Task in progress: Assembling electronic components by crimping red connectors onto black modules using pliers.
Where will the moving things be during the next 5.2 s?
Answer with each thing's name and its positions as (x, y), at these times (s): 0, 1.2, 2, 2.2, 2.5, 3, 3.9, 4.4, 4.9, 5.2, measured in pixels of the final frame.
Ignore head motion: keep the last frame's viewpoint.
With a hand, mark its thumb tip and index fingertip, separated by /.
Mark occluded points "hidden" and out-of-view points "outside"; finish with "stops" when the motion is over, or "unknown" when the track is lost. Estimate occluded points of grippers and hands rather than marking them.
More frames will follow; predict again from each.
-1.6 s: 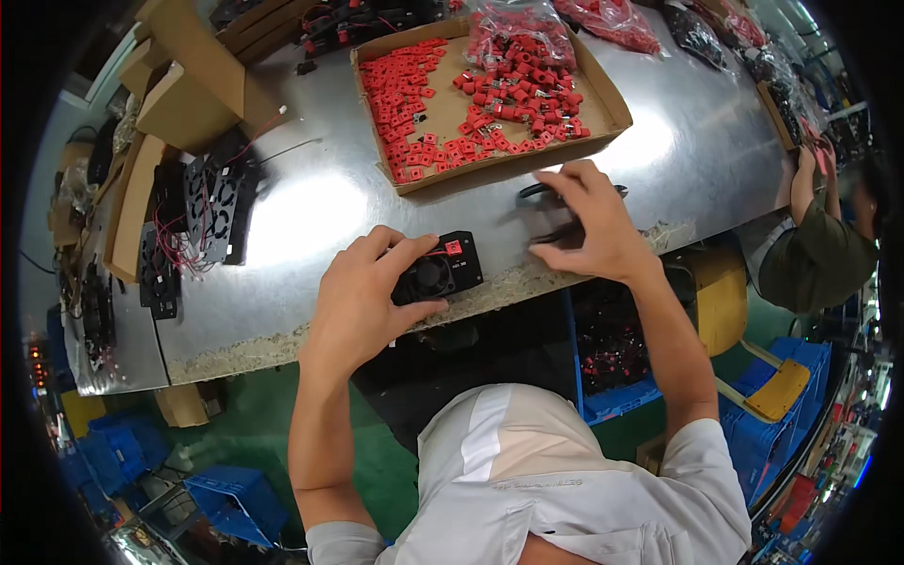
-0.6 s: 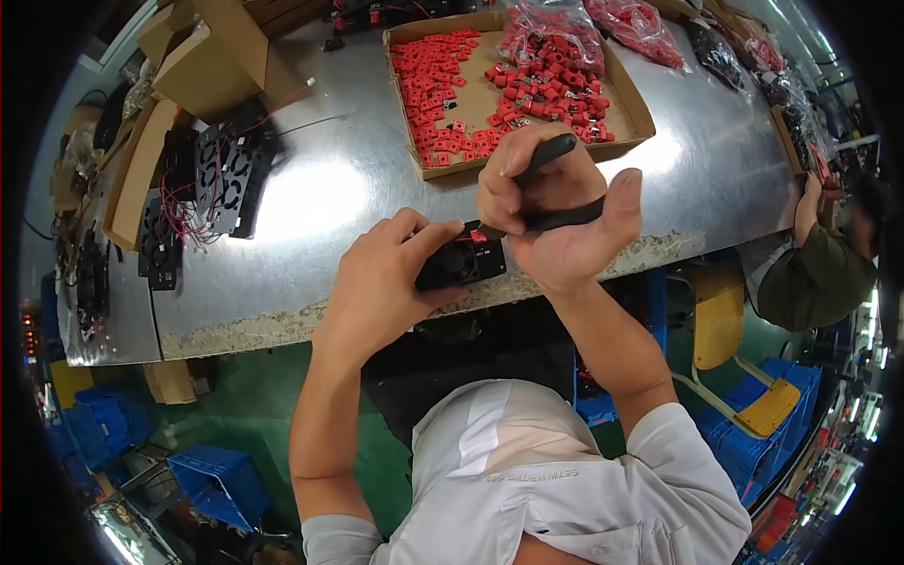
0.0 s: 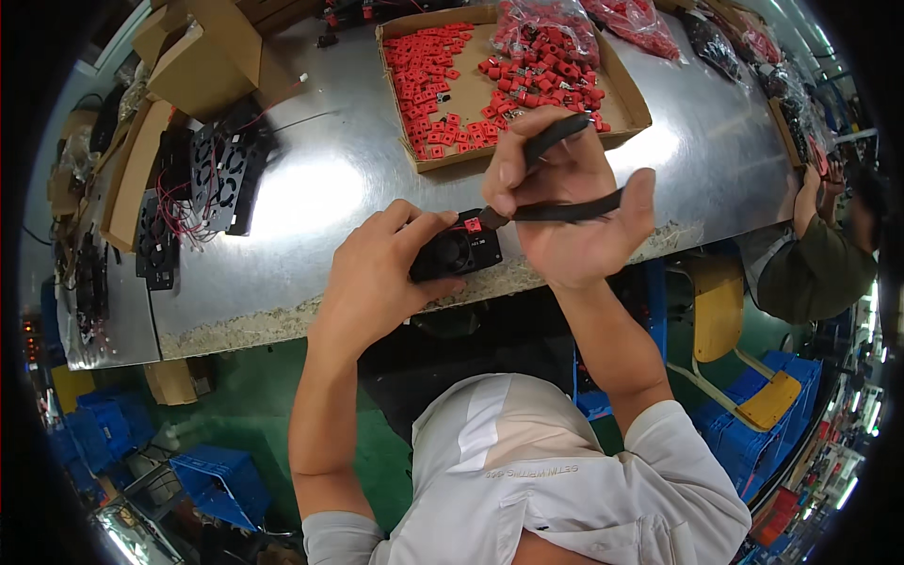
black-handled pliers: (548, 186) (548, 198) (549, 208) (533, 232) (501, 274) (599, 306) (525, 172) (509, 174) (494, 167) (476, 174)
black fan module: (448, 250) (449, 251) (452, 250) (440, 245) (436, 231) (428, 231) (448, 251) stops
left hand: (451, 285)/(451, 221) (450, 285)/(449, 220) (451, 280)/(452, 217) (437, 269)/(445, 207) (423, 265)/(462, 211) (429, 271)/(444, 205) (455, 280)/(447, 216) stops
right hand: (670, 170)/(512, 134) (675, 194)/(528, 135) (678, 207)/(525, 170) (655, 248)/(499, 225) (560, 333)/(464, 308) (723, 322)/(605, 280) (659, 147)/(486, 107) (629, 142)/(467, 119) (583, 111)/(448, 127) (552, 149)/(433, 142)

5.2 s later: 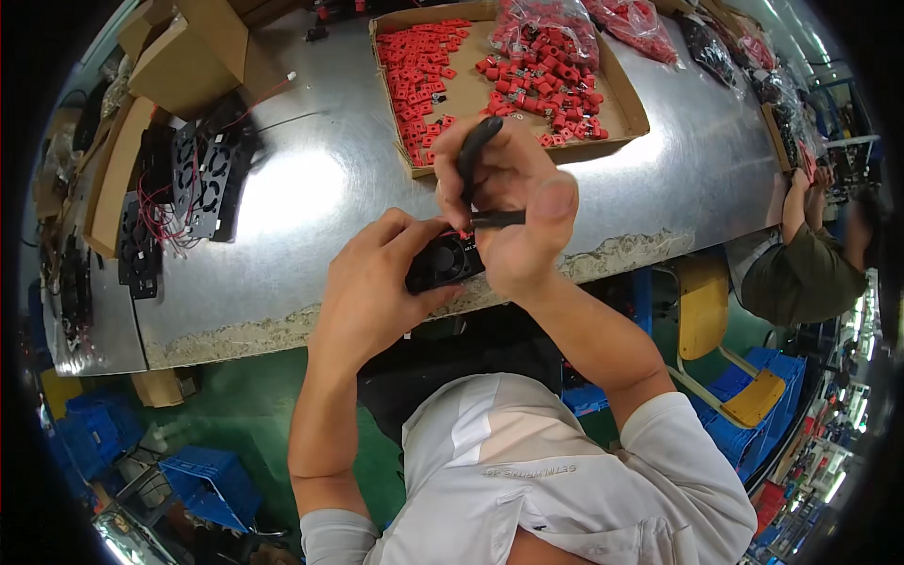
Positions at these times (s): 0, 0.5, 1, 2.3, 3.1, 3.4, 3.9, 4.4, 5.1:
black-handled pliers: (483, 191) (488, 178) (473, 158) (530, 178) (551, 220) (547, 219) (545, 223) (493, 136) (667, 233)
black fan module: (439, 261) (440, 260) (433, 252) (447, 259) (445, 252) (444, 248) (443, 251) (456, 261) (779, 179)
right hand: (571, 176)/(434, 151) (591, 147)/(446, 145) (558, 70)/(426, 166) (660, 152)/(491, 115) (697, 261)/(544, 157) (687, 259)/(533, 160) (682, 266)/(528, 166) (490, 103)/(417, 119) (616, 274)/(638, 208)

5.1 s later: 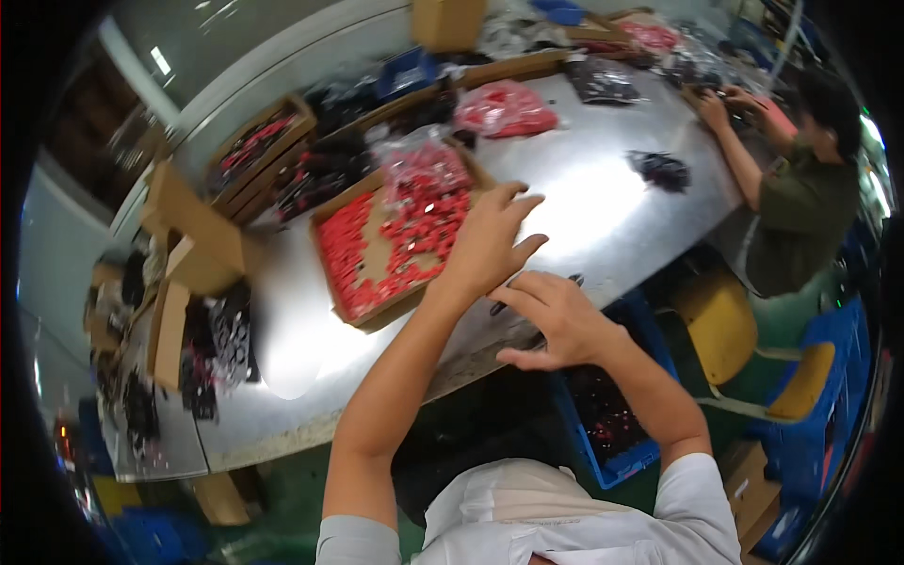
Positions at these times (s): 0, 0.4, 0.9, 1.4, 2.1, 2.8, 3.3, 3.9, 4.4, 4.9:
black-handled pliers: (537, 304) (484, 299) (505, 287) stops
black fan module with loose red wires: (236, 311) (236, 311) (231, 330) (206, 320) (342, 389) (334, 378) (339, 377) (335, 404) (327, 407) (340, 403)
red connector with metal terminal: hidden hidden hidden (439, 188) (386, 360) (396, 378) (395, 384) (394, 394) (398, 356) (363, 369)
left hand: (539, 238)/(536, 200) (290, 416)/(281, 397) (246, 306)/(225, 293) (193, 314)/(213, 299) (322, 401)/(350, 370) (332, 395)/(295, 362) (373, 400)/(338, 339) (339, 384)/(352, 343) (337, 423)/(334, 356) (346, 417)/(340, 365)
right hand: (505, 355)/(495, 299) (476, 320)/(452, 283) (439, 204)/(440, 196) (437, 191)/(430, 173) (388, 368)/(376, 355) (397, 388)/(384, 377) (399, 394)/(385, 381) (393, 409)/(378, 395) (402, 366)/(392, 342) (368, 382)/(360, 363)

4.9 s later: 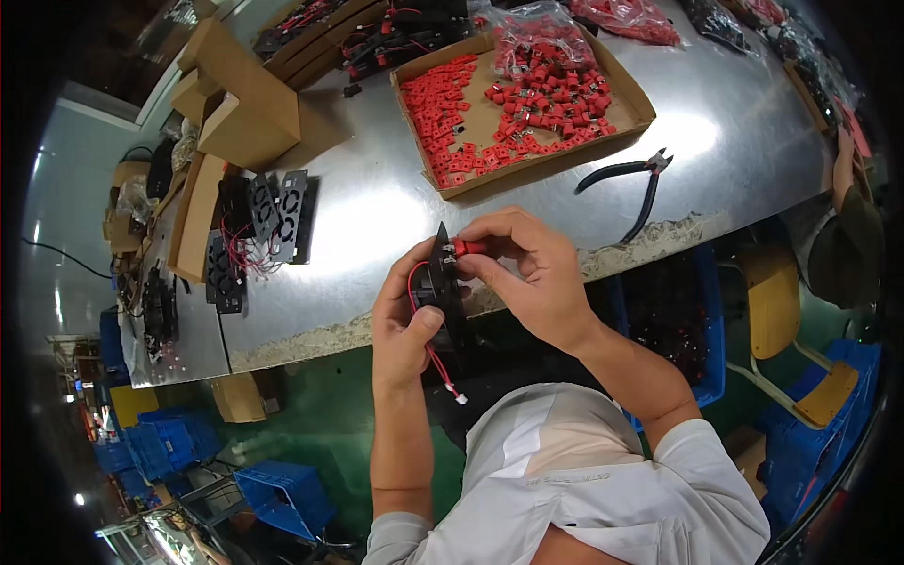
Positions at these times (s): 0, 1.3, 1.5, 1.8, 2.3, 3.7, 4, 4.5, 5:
black fan module with loose red wires: (441, 290) (464, 273) (464, 272) (468, 271) stops
red connector with metal terminal: (466, 247) (492, 245) stops
small flat red clip: hidden hidden hidden hidden hidden (476, 140) (470, 148) (490, 242) (495, 235)
left hand: (436, 309)/(425, 240) (469, 298)/(464, 238) (465, 301)/(465, 241) (473, 299)/(469, 237) stops
right hand: (470, 265)/(464, 238) (502, 251)/(498, 235) (501, 251)/(496, 235) (505, 253)/(497, 234) (501, 256)/(494, 235) (484, 141)/(477, 131) (482, 155)/(480, 141) (501, 248)/(498, 232) (504, 245)/(502, 229)

